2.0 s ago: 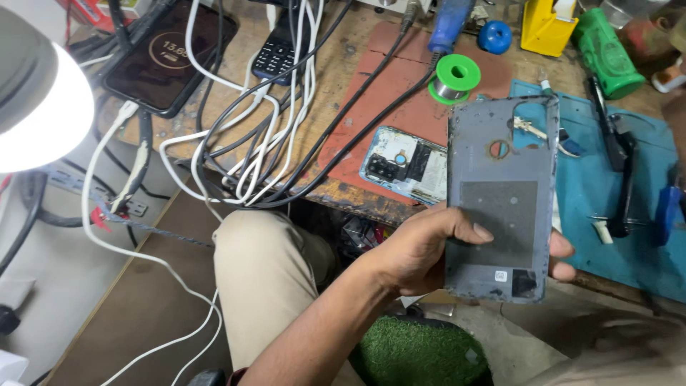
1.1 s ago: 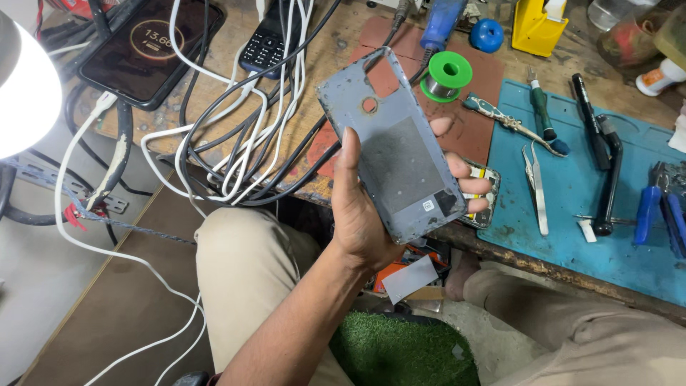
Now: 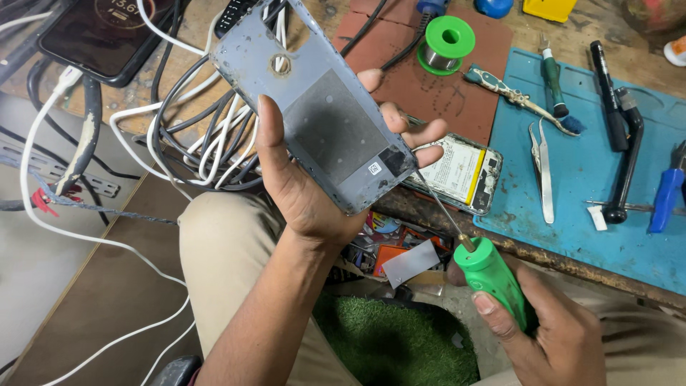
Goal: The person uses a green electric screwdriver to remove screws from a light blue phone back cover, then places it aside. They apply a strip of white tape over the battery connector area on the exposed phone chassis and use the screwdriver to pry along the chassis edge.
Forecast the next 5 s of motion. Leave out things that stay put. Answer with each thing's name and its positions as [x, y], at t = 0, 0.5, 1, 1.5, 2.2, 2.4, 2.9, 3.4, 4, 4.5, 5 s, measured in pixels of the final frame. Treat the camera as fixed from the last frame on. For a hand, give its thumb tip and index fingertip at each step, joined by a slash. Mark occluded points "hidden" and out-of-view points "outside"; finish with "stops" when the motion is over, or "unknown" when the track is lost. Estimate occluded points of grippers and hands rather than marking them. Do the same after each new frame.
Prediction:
gray-blue phone back cover: [313, 107] [318, 110] [324, 114] [338, 118] [325, 120] [320, 119] [369, 124] [425, 136] [437, 144] [417, 186] [402, 211]
green electric screwdriver: [491, 281] [498, 275] [497, 275] [498, 272] [498, 272] [498, 274] [506, 273] [524, 274] [535, 277] [568, 280] [525, 279]
left hand: [256, 110]/[378, 91] [262, 112]/[378, 102] [268, 116]/[384, 101] [286, 118]/[396, 107] [269, 127]/[377, 103] [267, 130]/[373, 100] [323, 122]/[431, 130] [360, 131]/[469, 131] [368, 138]/[464, 159] [369, 162]/[453, 168] [368, 203]/[482, 159]
right hand: [480, 296]/[497, 251] [489, 292]/[502, 256] [487, 290]/[499, 251] [488, 287]/[503, 263] [489, 287]/[503, 247] [489, 287]/[503, 254] [495, 288]/[510, 260] [514, 290]/[525, 266] [528, 289]/[539, 263] [561, 294]/[564, 257] [513, 296]/[529, 257]

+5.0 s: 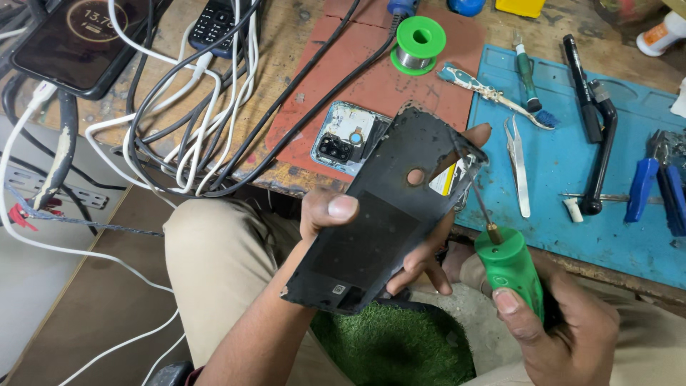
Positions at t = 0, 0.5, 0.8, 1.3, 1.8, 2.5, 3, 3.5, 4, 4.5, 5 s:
gray-blue phone back cover: [381, 211] [392, 207] [390, 205] [368, 201] [336, 191] [338, 208] [334, 214] [337, 218] [340, 217] [335, 214] [363, 221]
green electric screwdriver: [511, 273] [505, 269] [506, 267] [519, 265] [535, 270] [534, 269] [524, 261] stops
left hand: [342, 204]/[459, 156] [364, 210]/[453, 172] [354, 207]/[447, 201] [329, 177]/[434, 157] [310, 132]/[450, 151] [309, 157]/[430, 135] [329, 145]/[445, 134] [338, 145]/[456, 139] [337, 151]/[452, 137] [325, 150]/[441, 120] [319, 186]/[416, 97]
right hand: [501, 291]/[516, 251] [501, 285]/[507, 250] [501, 285]/[506, 251] [512, 282]/[521, 248] [521, 285]/[543, 247] [527, 286]/[538, 249] [506, 273]/[537, 230] [503, 274]/[532, 231] [506, 272]/[535, 230] [506, 273]/[537, 232] [510, 274]/[540, 233]

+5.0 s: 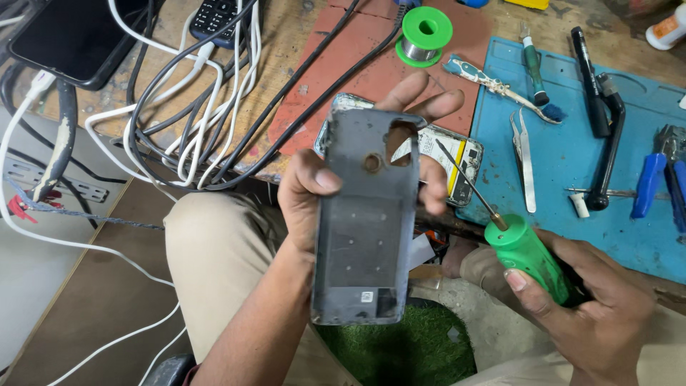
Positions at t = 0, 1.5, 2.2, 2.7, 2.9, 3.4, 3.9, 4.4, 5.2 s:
gray-blue phone back cover: [367, 214] [429, 214] [434, 206] [438, 205] [435, 205] [435, 205] [436, 209] [399, 178] [500, 241]
green electric screwdriver: [526, 256] [531, 251] [530, 249] [531, 247] [529, 248] [529, 246] [532, 246] [510, 285] [606, 171]
left hand: [323, 179]/[422, 90] [403, 203]/[459, 112] [408, 201]/[449, 95] [421, 218]/[449, 100] [414, 217]/[451, 100] [419, 211]/[452, 101] [416, 192]/[453, 104] [350, 142]/[379, 76] [461, 221]/[524, 223]
right hand: [513, 270]/[544, 229] [517, 265]/[541, 235] [520, 263]/[545, 230] [521, 263]/[544, 230] [521, 263]/[542, 233] [520, 260]/[544, 228] [522, 264]/[545, 230] [514, 305]/[506, 256] [606, 201]/[618, 166]

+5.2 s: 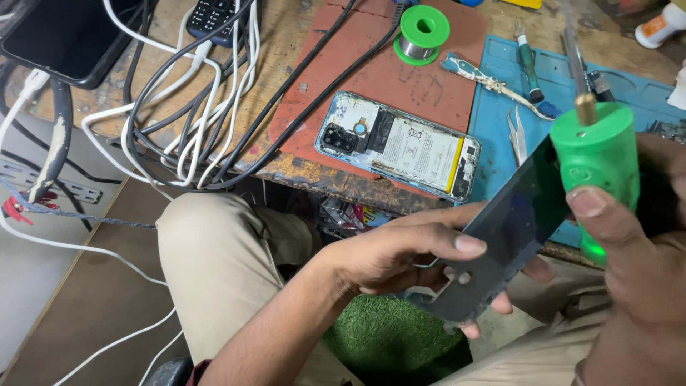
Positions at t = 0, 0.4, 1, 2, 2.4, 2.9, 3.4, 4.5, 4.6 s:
gray-blue phone back cover: [498, 236] [355, 110] [302, 109] [312, 114] [343, 128] [365, 142] [276, 124] [294, 129] [304, 128]
green electric screwdriver: [598, 166] [528, 228] [497, 242] [496, 241] [499, 241] [499, 239] [488, 251] [497, 248] [497, 248]
left hand: [460, 217]/[520, 218] [361, 170]/[404, 101] [299, 156]/[350, 90] [314, 170]/[361, 75] [342, 174]/[398, 110] [360, 181]/[412, 118] [250, 142]/[309, 80] [260, 143]/[334, 95] [270, 144]/[344, 99]
right hand: [599, 195]/[609, 161] [521, 240]/[544, 196] [485, 259]/[513, 219] [485, 257]/[515, 217] [493, 256]/[523, 219] [488, 254]/[519, 215] [478, 269]/[505, 227] [489, 264]/[516, 222] [489, 264]/[517, 223]

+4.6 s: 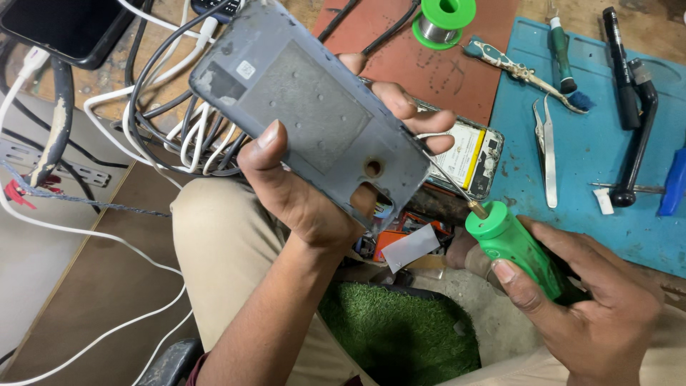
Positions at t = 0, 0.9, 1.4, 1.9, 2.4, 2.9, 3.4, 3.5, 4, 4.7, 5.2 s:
gray-blue phone back cover: [313, 116] [337, 120] [396, 141] [398, 146] [371, 189] [341, 184] [361, 195] [362, 195] [367, 195] [376, 203] [350, 186]
green electric screwdriver: [512, 247] [515, 245] [526, 239] [593, 224] [545, 240] [582, 245] [547, 239] [546, 237] [545, 236] [537, 240] [538, 240]
left hand: [277, 132]/[357, 85] [307, 126]/[389, 72] [401, 175]/[451, 74] [388, 183]/[455, 108] [319, 153]/[461, 87] [297, 141]/[447, 73] [335, 154]/[459, 132] [334, 156]/[457, 131] [342, 157]/[462, 129] [355, 167]/[478, 136] [314, 149]/[448, 96]
right hand: [503, 263]/[534, 221] [503, 262]/[538, 222] [512, 254]/[551, 213] [573, 239]/[597, 209] [535, 254]/[568, 218] [555, 253]/[582, 214] [536, 249]/[569, 213] [535, 247]/[569, 213] [532, 247]/[567, 209] [527, 254]/[562, 214] [526, 252]/[561, 214]

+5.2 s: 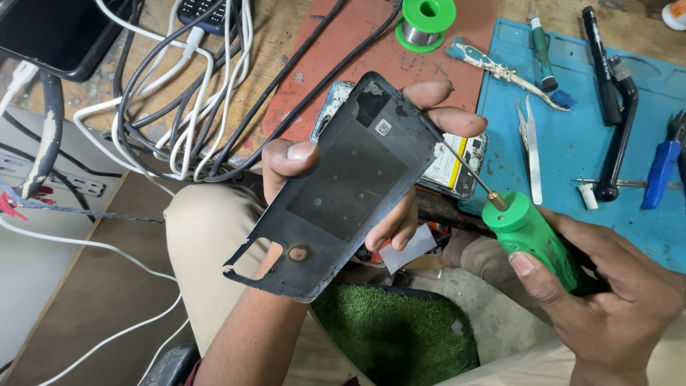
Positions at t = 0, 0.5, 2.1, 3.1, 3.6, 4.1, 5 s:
gray-blue phone back cover: [338, 189] [345, 192] [299, 145] [284, 148] [317, 156] [369, 176] [374, 181]
green electric screwdriver: [528, 237] [525, 236] hidden [577, 353] [567, 323] [511, 266] [523, 255]
left hand: [298, 154]/[432, 98] [308, 158]/[433, 103] [227, 88]/[296, 18] [224, 107]/[271, 36] [266, 124]/[323, 45] [328, 171]/[410, 108] [333, 184]/[415, 134]
right hand: [517, 249]/[550, 211] [516, 249]/[548, 211] [553, 314]/[546, 278] [599, 362]/[600, 330] [541, 329]/[540, 304] [497, 279]/[529, 236] [506, 266]/[542, 224]

